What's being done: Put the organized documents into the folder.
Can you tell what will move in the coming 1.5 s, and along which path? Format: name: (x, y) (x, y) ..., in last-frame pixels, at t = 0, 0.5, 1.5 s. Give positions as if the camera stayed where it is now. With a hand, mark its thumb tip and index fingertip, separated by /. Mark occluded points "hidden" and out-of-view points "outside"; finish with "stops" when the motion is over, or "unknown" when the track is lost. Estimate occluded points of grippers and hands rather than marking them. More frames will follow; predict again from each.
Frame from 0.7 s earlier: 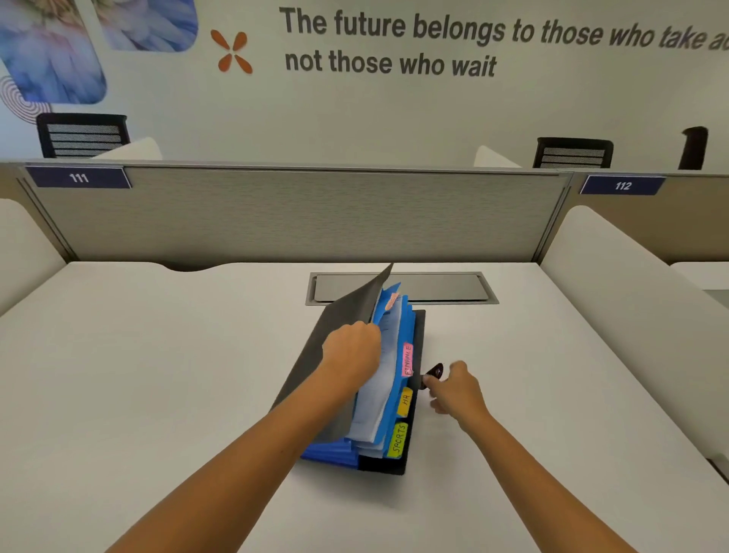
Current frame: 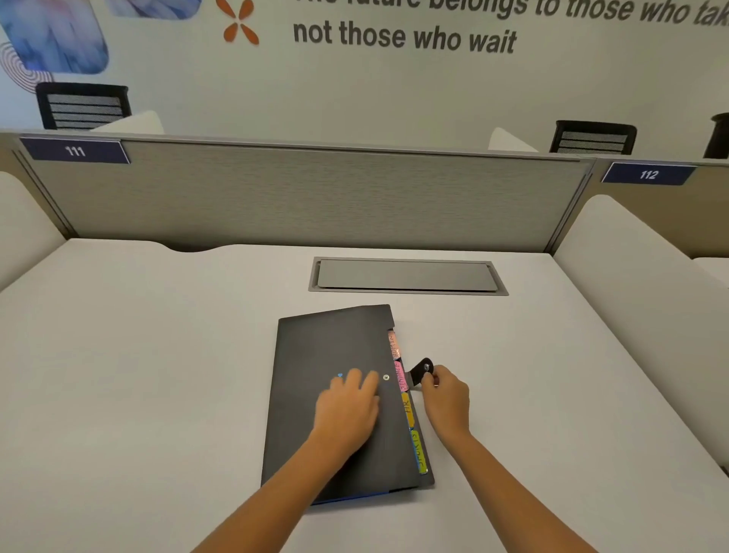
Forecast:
left hand: (369, 397)/(362, 386) (330, 403)/(324, 379) (332, 403)/(325, 372)
right hand: (429, 374)/(424, 384) (399, 380)/(396, 366) (398, 419)/(388, 387)

